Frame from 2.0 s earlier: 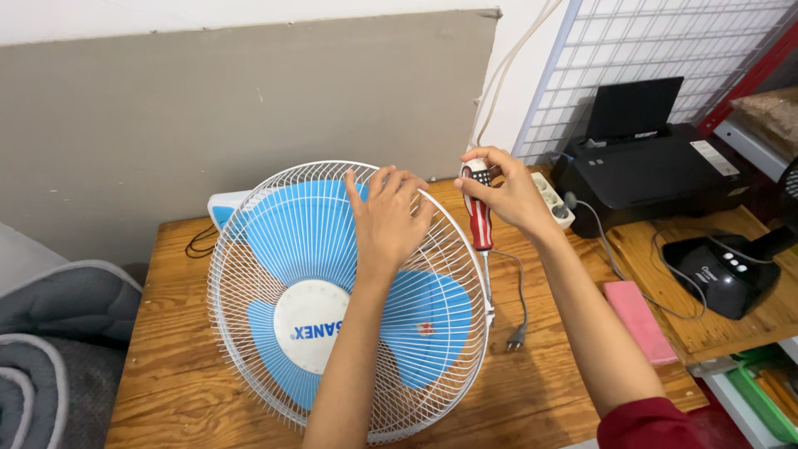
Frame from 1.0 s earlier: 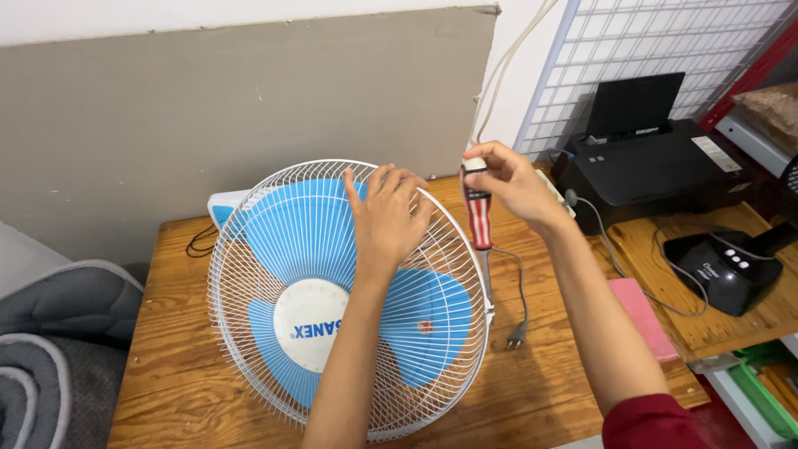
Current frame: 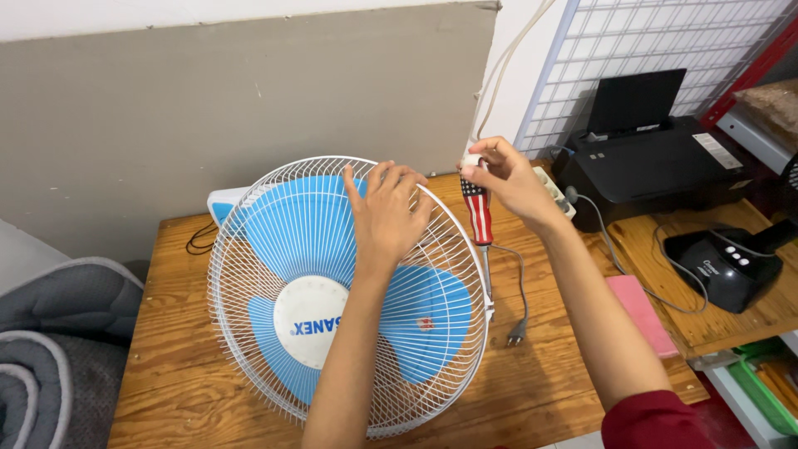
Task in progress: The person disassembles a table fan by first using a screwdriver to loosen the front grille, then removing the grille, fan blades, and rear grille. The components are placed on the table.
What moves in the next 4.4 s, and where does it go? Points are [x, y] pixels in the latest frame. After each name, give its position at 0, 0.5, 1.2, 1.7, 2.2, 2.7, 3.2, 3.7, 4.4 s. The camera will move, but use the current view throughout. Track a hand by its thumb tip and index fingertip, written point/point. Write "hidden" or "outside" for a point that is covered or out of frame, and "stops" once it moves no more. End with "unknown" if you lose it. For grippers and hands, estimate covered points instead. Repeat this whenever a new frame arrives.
right hand: [465, 172]/[467, 155] [474, 171]/[470, 153] [463, 181]/[470, 159] [457, 179]/[462, 153] [482, 174]/[465, 151] [461, 178]/[457, 153] [456, 182]/[459, 156] [481, 165]/[463, 151] [474, 173]/[462, 151]

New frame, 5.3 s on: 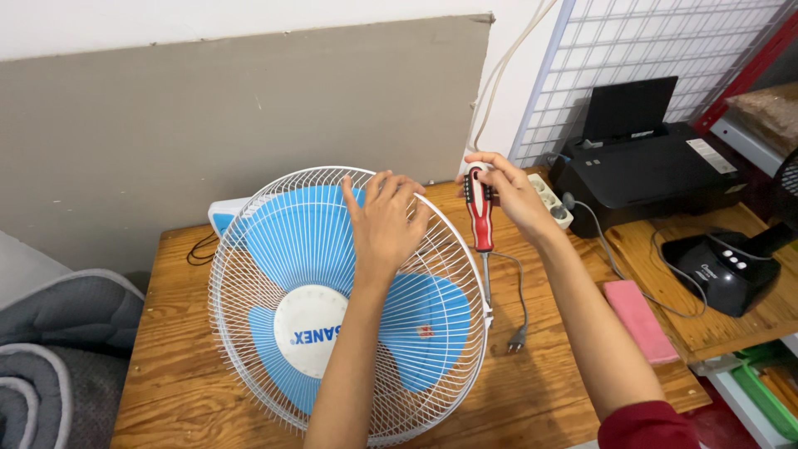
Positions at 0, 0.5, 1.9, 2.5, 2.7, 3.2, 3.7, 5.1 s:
right hand: [482, 175]/[466, 163] [460, 185]/[456, 165] [461, 188]/[458, 165] [461, 187]/[460, 164] [462, 187]/[458, 164] [461, 181]/[461, 164] [485, 175]/[470, 155] [485, 183]/[463, 160]

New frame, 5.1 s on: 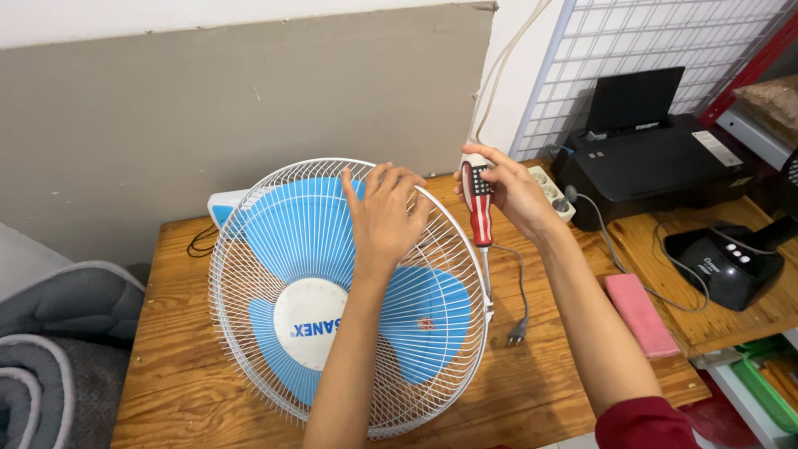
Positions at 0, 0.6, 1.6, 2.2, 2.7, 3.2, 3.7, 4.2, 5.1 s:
right hand: [486, 174]/[463, 151] [468, 178]/[466, 156] [483, 166]/[464, 153] [483, 168]/[465, 155] [461, 179]/[459, 154] [457, 184]/[465, 155] [474, 172]/[459, 160] [456, 188]/[461, 155] [465, 186]/[459, 152]

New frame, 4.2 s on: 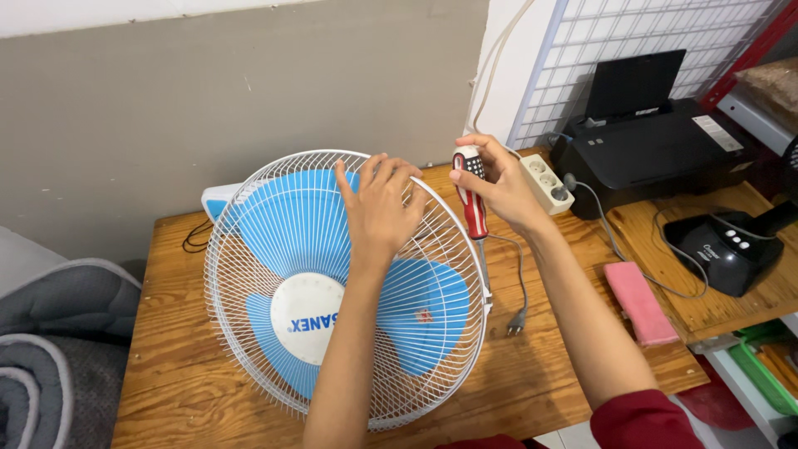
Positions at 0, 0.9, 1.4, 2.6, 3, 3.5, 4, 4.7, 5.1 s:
screwdriver with stars-and-stripes handle: [475, 217] [475, 216] [476, 218] [530, 212] [569, 206] [589, 254] [670, 265] [652, 254] [663, 273]
left hand: [416, 186]/[417, 178] [417, 186]/[418, 179] [418, 187]/[418, 177] [423, 186]/[422, 171] [506, 221]/[496, 184] [613, 268]/[599, 237] [639, 278]/[628, 265] [641, 265]/[631, 253] [646, 213]/[648, 191]
right hand: [452, 177]/[457, 143] [461, 175]/[456, 140] [453, 181]/[456, 142] [576, 162]/[563, 168] [634, 216]/[608, 219] [622, 290]/[617, 271] [682, 281]/[692, 276] [673, 260]/[679, 249] [590, 217]/[583, 205]

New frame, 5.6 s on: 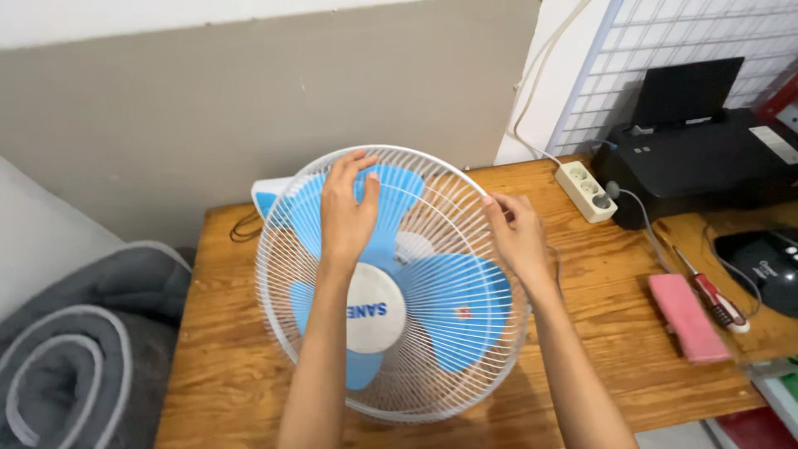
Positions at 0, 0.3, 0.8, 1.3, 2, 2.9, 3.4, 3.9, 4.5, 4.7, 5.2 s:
white plastic grille rim ring: [394, 282] [393, 293] [392, 290] [391, 289] [394, 289] [416, 285] [429, 278] [418, 281] [413, 301] [396, 313] [409, 321]
left hand: [373, 176]/[373, 159] [367, 154]/[367, 149] [366, 150]/[367, 156] [365, 150]/[365, 158] [372, 141]/[367, 160] [268, 231]/[279, 245] [254, 244]/[267, 256] [229, 245]/[260, 252] [242, 254]/[254, 258] [245, 258]/[253, 256] [284, 251]/[286, 252]
right hand: [486, 200]/[489, 194] [477, 196]/[487, 201] [485, 194]/[496, 199] [484, 194]/[497, 201] [480, 191]/[490, 203] [300, 211]/[304, 190] [261, 242]/[273, 218] [254, 251]/[273, 224] [315, 217]/[325, 201] [423, 219]/[440, 200] [525, 233]/[532, 233]

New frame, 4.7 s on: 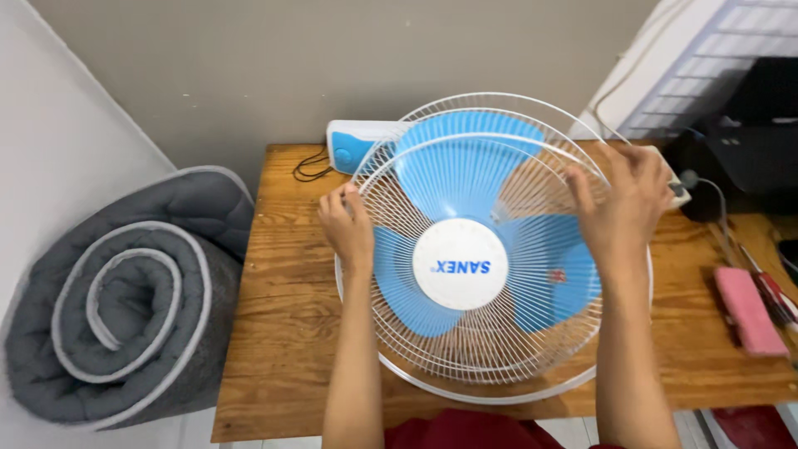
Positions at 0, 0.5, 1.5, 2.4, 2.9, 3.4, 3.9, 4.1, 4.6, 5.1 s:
white plastic grille rim ring: [499, 268] [520, 279] [762, 304] [692, 241] [692, 239] [694, 223] stops
left hand: [351, 188]/[351, 189] [409, 186]/[405, 188] [739, 211]/[771, 176] [590, 191]/[577, 170] [586, 195]/[576, 180] [758, 150]/[764, 135] [721, 149]/[730, 125] [509, 188]/[511, 169] [376, 236]/[351, 223] [368, 235]/[343, 229]
right hand: [570, 175]/[594, 157] [674, 206]/[679, 208] outside [746, 139]/[743, 131] [730, 150]/[738, 136] outside [748, 183]/[737, 175] [647, 233]/[653, 212] [600, 240]/[631, 217] [578, 234]/[635, 217]

